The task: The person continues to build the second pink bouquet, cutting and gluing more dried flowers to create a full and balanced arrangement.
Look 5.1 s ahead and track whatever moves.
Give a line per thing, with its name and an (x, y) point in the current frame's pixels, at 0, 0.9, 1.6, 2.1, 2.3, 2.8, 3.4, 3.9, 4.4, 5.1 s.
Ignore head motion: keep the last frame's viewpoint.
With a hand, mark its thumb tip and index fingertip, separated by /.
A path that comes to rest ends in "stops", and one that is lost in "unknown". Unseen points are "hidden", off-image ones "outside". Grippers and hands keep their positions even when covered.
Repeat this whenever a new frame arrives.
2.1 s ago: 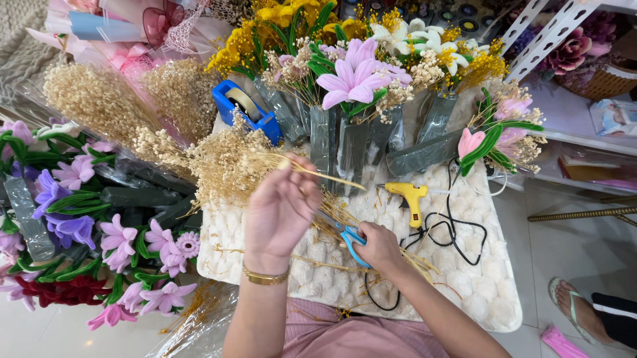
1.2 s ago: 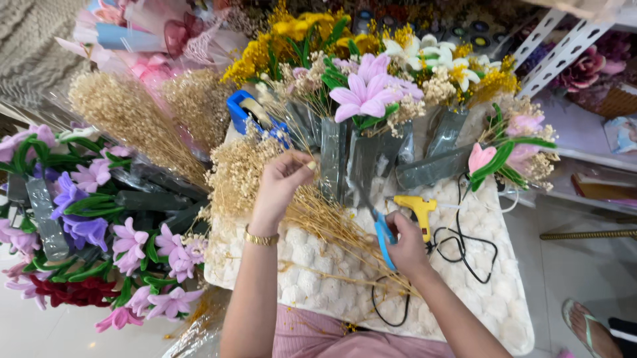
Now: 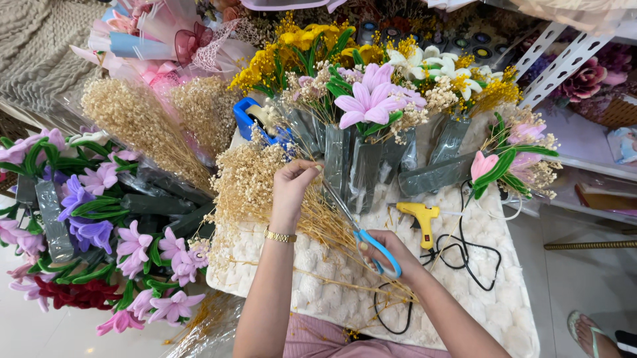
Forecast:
blue-handled scissors: (359, 235) (361, 239) (377, 243) stops
pink lily bouquet in foam block: (368, 133) (368, 133) (368, 133) (368, 133) (368, 133) (368, 133) (368, 133) (380, 136) (382, 145) (378, 147)
dried baby's breath sprig: (290, 139) (301, 143) (318, 166) (333, 145) (330, 143) (317, 156) (290, 130) (307, 108) (328, 112) (330, 106)
left hand: (323, 169)/(324, 163) (330, 172)/(328, 169) (343, 188)/(344, 186) (336, 243)/(330, 219) (339, 195)/(338, 184) (350, 192)/(348, 189) (331, 161)/(332, 159) (339, 142)/(338, 138) (359, 141)/(357, 139) (362, 139)/(357, 139)
right hand: (356, 243)/(365, 255) (358, 252)/(371, 254) (362, 203)/(361, 195) (373, 192)/(372, 186) (366, 195)/(366, 189) (361, 213)/(360, 207) (368, 200)/(379, 181) (358, 168)/(386, 157) (357, 174)/(387, 161) (354, 177)/(382, 161)

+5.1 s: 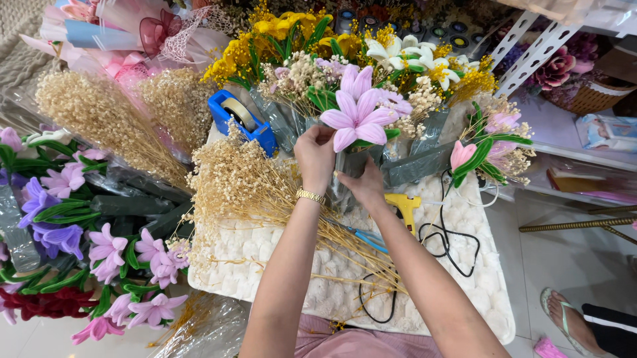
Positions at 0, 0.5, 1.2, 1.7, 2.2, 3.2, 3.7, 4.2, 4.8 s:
left hand: (340, 131)/(336, 131) (344, 142)/(338, 143) (342, 143)/(340, 140) (341, 143)/(338, 144) (340, 147)/(336, 147) (333, 121)/(324, 117) (321, 115)/(315, 118) (312, 132)/(304, 97) (292, 155)/(281, 119)

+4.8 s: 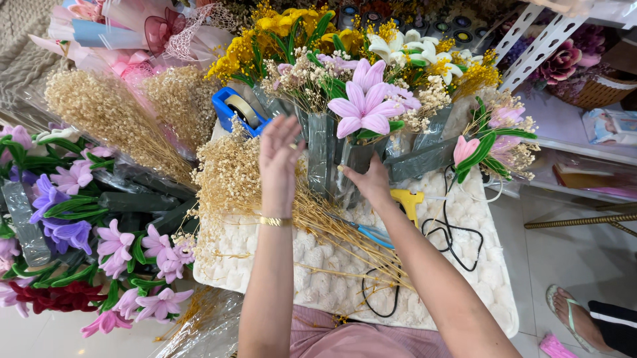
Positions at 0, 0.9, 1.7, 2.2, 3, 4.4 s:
blue-handled scissors: (362, 229) (362, 230) (366, 228) (334, 220) (337, 237) (332, 217)
pink lily bouquet in foam block: (363, 130) (353, 121) stops
small dried baby's breath sprig: hidden hidden hidden (282, 226) (285, 194) (315, 190)
branched dried baby's breath sprig: hidden hidden (204, 232) (206, 256) stops
left hand: (294, 149)/(283, 114) (287, 169)/(275, 158) (282, 217)/(287, 200) (282, 225)/(271, 214) (281, 187)/(280, 187) (313, 177)/(318, 173)
right hand: (340, 164)/(373, 150) (382, 240)/(378, 232) (371, 252)/(371, 239) (343, 241)/(342, 229) (340, 256)/(357, 260) (354, 227)/(353, 216)

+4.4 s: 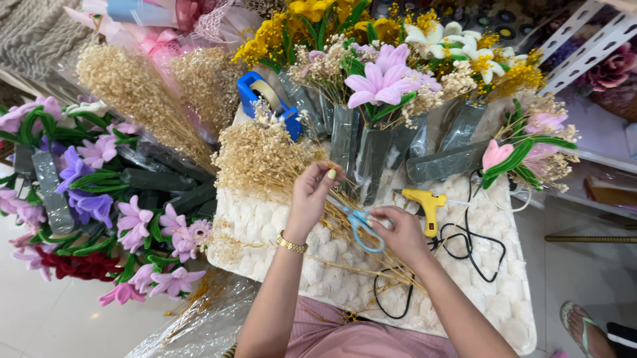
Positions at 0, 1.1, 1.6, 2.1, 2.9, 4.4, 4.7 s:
small dried baby's breath sprig: (335, 185) (422, 235) (421, 234) (347, 162) (318, 108) (344, 133) (345, 134)
left hand: (333, 172)/(339, 168) (384, 200)/(385, 201) (381, 200)/(383, 201) (344, 176)/(344, 171) (339, 122)/(338, 120) (359, 146)/(357, 142) (359, 148)/(356, 143)
right hand: (370, 225)/(370, 214) (383, 198)/(382, 198) (378, 197)/(376, 196) (369, 180)/(372, 162) (363, 150)/(376, 138) (364, 163)/(373, 146) (364, 163)/(373, 146)

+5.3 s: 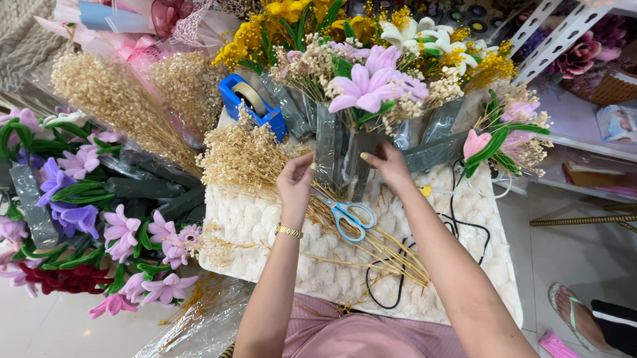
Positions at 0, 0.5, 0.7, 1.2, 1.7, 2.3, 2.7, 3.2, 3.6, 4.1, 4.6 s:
blue-handled scissors: (338, 211) (338, 211) (338, 211) (338, 211) (339, 211) (367, 222) (356, 209) (360, 218) (346, 227) stops
branched dried baby's breath sprig: (216, 246) (216, 246) (216, 246) (206, 239) (170, 143) (251, 146) (247, 146) (247, 148) (276, 155) (328, 113) (340, 117)
left hand: (317, 166)/(313, 154) (275, 217)/(277, 201) (197, 229)/(201, 210) (184, 246)/(190, 240) (206, 174)/(201, 168) (280, 165)/(268, 159) (286, 169)/(268, 161) (286, 169)/(269, 157) (307, 178)/(299, 163) (266, 169)/(255, 162) (333, 178)/(335, 176)
right hand: (363, 154)/(368, 140) (374, 162)/(389, 140) (370, 196)/(369, 190) (367, 218)/(364, 215) (357, 231)/(359, 213) (381, 240)/(383, 228) (366, 226)/(376, 219) (373, 231)/(380, 226) (326, 199)/(324, 184) (351, 171)/(350, 166) (352, 179)/(352, 174)

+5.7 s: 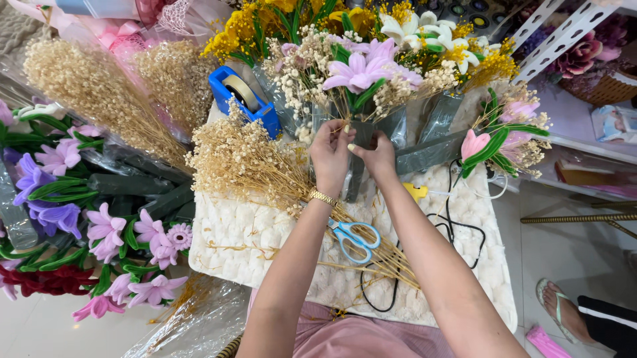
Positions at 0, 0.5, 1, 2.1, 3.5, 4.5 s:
pink lily bouquet in foam block: (362, 109) (362, 116) (356, 118) (356, 118) (371, 118) (375, 112)
branched dried baby's breath sprig: (307, 97) (321, 117) (329, 126) (337, 124) (363, 119) (379, 99)
left hand: (342, 130)/(345, 125) (346, 134)/(344, 130) (340, 148)/(337, 142) (344, 143)/(339, 139) (320, 146)/(320, 140) (293, 172)/(285, 165)
right hand: (346, 145)/(364, 132) (348, 156)/(361, 142) (346, 156)/(359, 137) (349, 158)/(358, 142) (356, 157)/(367, 141) (367, 245)/(366, 229)

